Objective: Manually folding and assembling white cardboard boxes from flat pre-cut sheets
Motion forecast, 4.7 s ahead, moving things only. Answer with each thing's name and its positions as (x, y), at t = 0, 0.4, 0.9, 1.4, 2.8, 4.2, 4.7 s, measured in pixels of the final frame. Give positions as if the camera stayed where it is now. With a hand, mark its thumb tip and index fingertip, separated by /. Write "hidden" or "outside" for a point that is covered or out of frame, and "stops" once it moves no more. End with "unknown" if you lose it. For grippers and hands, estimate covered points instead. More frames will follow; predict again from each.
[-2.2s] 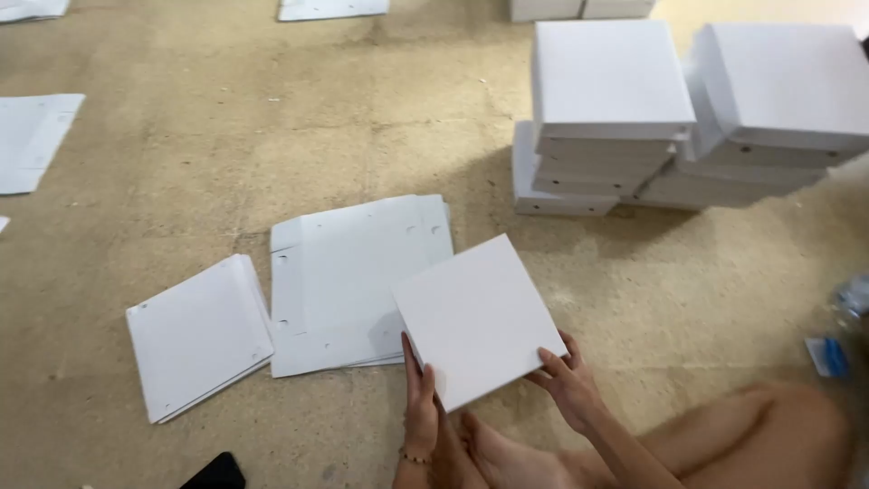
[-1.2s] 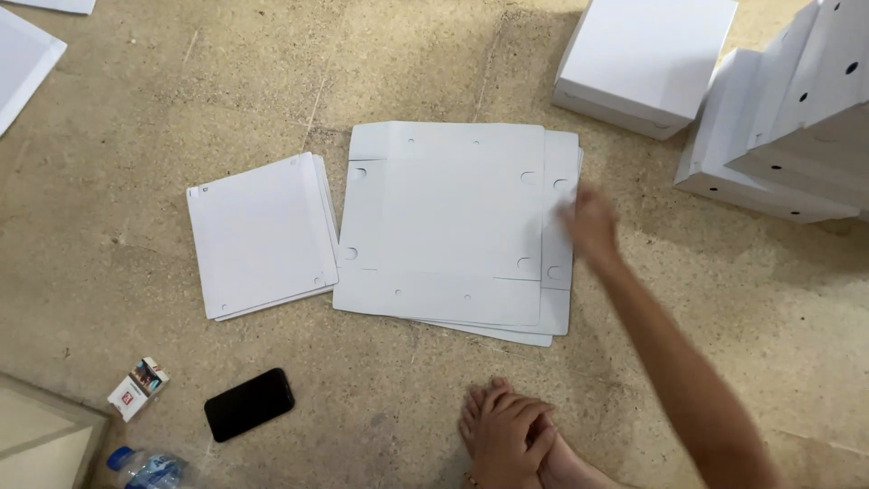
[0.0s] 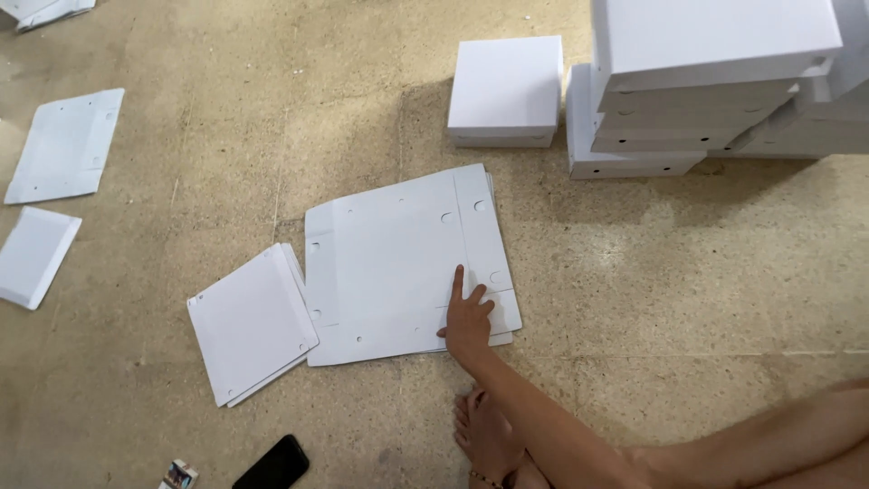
white and grey pre-cut box sheet: (396, 266) (403, 273) (432, 287) (439, 280) hidden (658, 303) (636, 311)
flat white pre-cut cardboard sheet: hidden hidden hidden hidden (451, 265) (444, 249) (444, 249)
left hand: (525, 408)/(509, 390) (531, 415)/(531, 400) (501, 383)/(489, 369) (551, 318)/(550, 285) unknown
right hand: (444, 333)/(462, 267) (466, 311)/(484, 284) (625, 331)/(625, 321) (637, 348)/(640, 340) (531, 296)/(563, 282) (768, 363)/(771, 330) (663, 329)/(682, 326)

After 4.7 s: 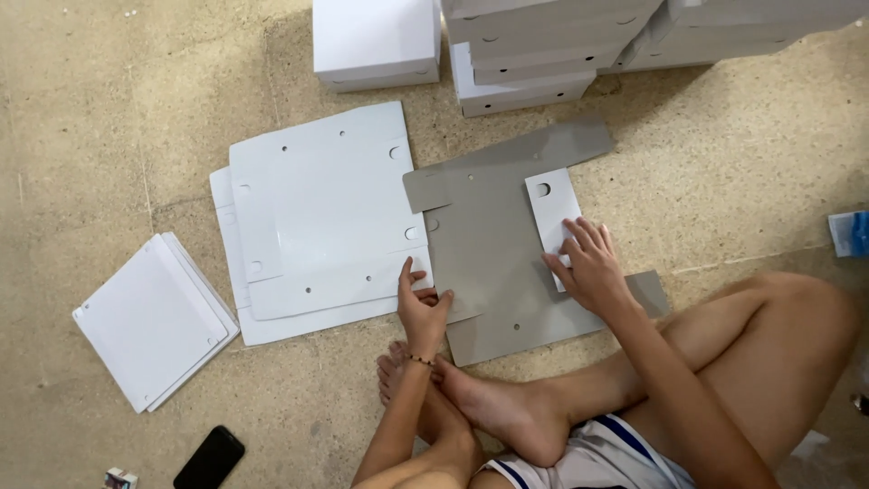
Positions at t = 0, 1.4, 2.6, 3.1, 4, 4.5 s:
white and grey pre-cut box sheet: (516, 247) (528, 230) (531, 241) (548, 224) (545, 233) (537, 218)
left hand: (450, 294)/(409, 261) (512, 221)/(496, 185) (480, 282)/(473, 230) (533, 322)/(522, 272) (542, 350)/(520, 272) (514, 305)/(502, 285)
right hand: (544, 259)/(564, 253) (538, 240)/(555, 203) (611, 248)/(626, 237) (590, 279)/(608, 239) (600, 330)/(564, 305) (576, 280)/(588, 268)

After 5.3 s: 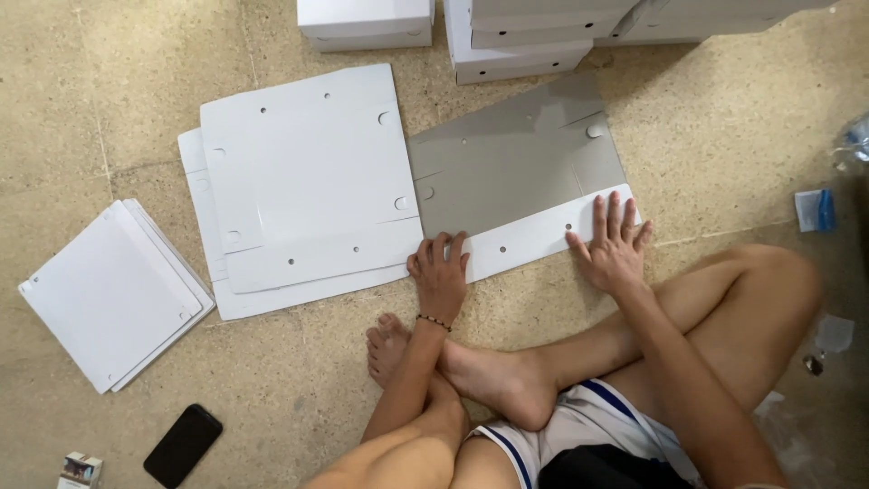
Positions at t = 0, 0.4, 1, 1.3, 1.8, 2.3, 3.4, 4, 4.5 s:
white and grey pre-cut box sheet: (523, 183) (525, 181) (546, 211) (530, 217) (530, 226) (527, 247) (526, 244) (525, 189) (534, 204)
left hand: (467, 251)/(463, 235) (504, 290)/(478, 245) (473, 307)/(473, 270) (490, 323)/(491, 281) (478, 317)/(491, 284) (475, 311)/(491, 282) (473, 308)/(493, 280) (483, 275)/(488, 272) (511, 320)/(542, 288)
right hand: (567, 233)/(594, 198) (556, 263)/(557, 204) (526, 302)/(517, 290) (508, 265)/(510, 232) (530, 179)/(539, 132) (493, 236)/(513, 194) (586, 191)/(589, 179) (536, 276)/(543, 256) (554, 292)/(579, 277)

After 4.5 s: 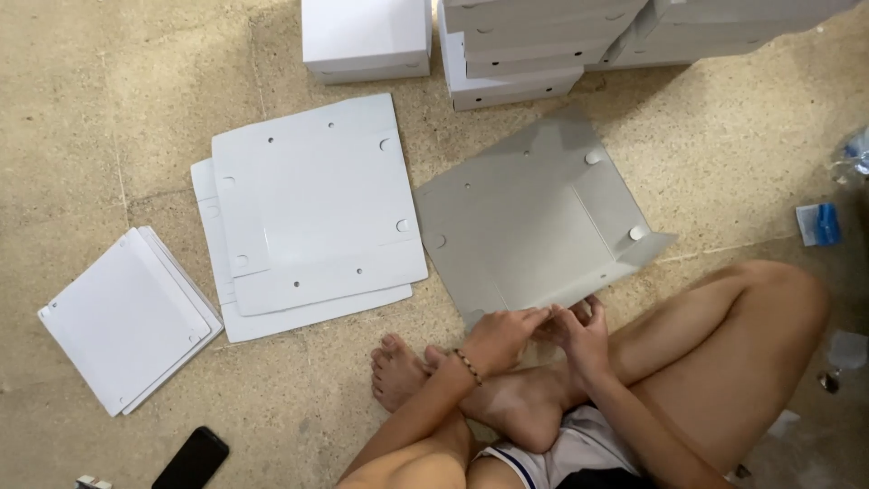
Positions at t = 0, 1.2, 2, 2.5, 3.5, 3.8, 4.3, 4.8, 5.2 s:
white and grey pre-cut box sheet: (536, 224) (575, 217) (479, 229) (475, 227) (484, 229) (512, 207) (517, 204) (520, 192) (529, 192)
left hand: (515, 339)/(545, 308) (533, 291)/(531, 294) (522, 312)/(521, 305) (519, 315)/(520, 310) (528, 341)/(549, 304) (524, 330)/(540, 285) (516, 335)/(524, 302) (547, 325)/(558, 303) (540, 318)/(559, 311)
right hand: (559, 311)/(584, 295) (529, 338)/(545, 326) (541, 327)/(547, 327) (532, 321)/(536, 323) (534, 344)/(551, 295) (565, 278)/(602, 244) (587, 276)/(609, 245) (562, 272)/(558, 273) (575, 270)/(568, 273)

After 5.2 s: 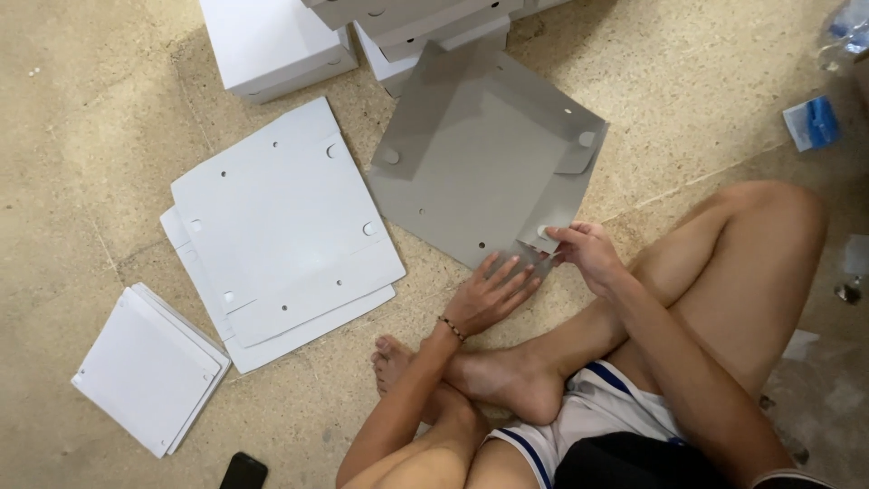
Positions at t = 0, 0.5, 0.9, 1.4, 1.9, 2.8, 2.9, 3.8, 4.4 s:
white and grey pre-cut box sheet: (486, 159) (489, 160) (476, 166) (472, 182) (476, 185) (478, 185) (479, 184) (472, 191) (475, 195)
left hand: (520, 287)/(538, 278) (504, 272)/(510, 267) (481, 259)/(483, 264) (494, 259)/(504, 267) (494, 262)/(505, 266) (500, 269)/(506, 267) (501, 274)/(506, 268) (507, 288)/(503, 270) (506, 301)/(521, 281)
right hand: (551, 230)/(546, 234) (557, 234)/(552, 236) (544, 246)/(543, 244) (516, 271)/(524, 271) (518, 273)/(525, 275) (514, 285)/(525, 288) (514, 285)/(526, 288) (512, 293)/(514, 279) (544, 303)/(524, 304)

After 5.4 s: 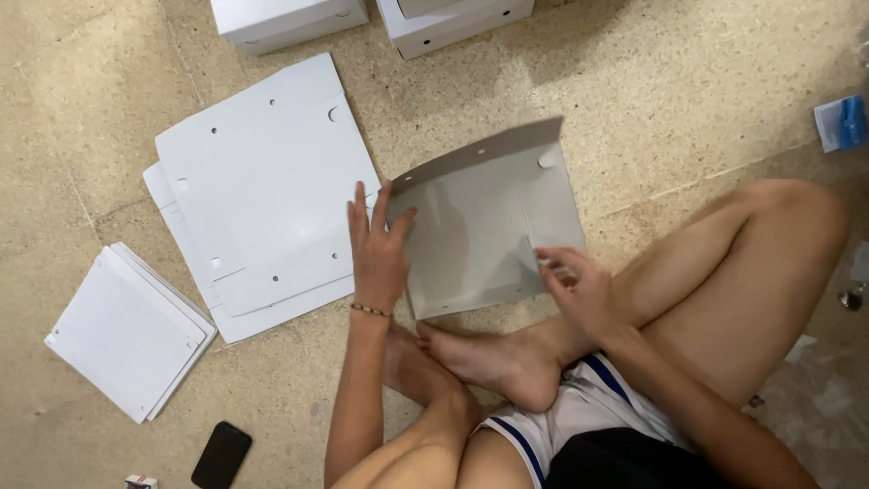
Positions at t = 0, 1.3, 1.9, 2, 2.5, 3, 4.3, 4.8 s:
white and grey pre-cut box sheet: (482, 228) (466, 239) (465, 242) (465, 241) (463, 240) (461, 238) (453, 240) (445, 241)
left hand: (402, 227)/(416, 217) (547, 309)/(531, 246) (546, 307)/(531, 246) (547, 307)/(531, 247) (548, 309)/(501, 239) (546, 310)/(524, 290) (527, 295)/(520, 288) (524, 295)/(520, 284)
right hand: (540, 269)/(537, 248) (545, 281)/(548, 274) (551, 279)/(550, 273) (550, 279)/(550, 274) (546, 277)/(546, 273) (545, 275)/(545, 270) (530, 296)/(540, 279) (528, 311)/(523, 287)

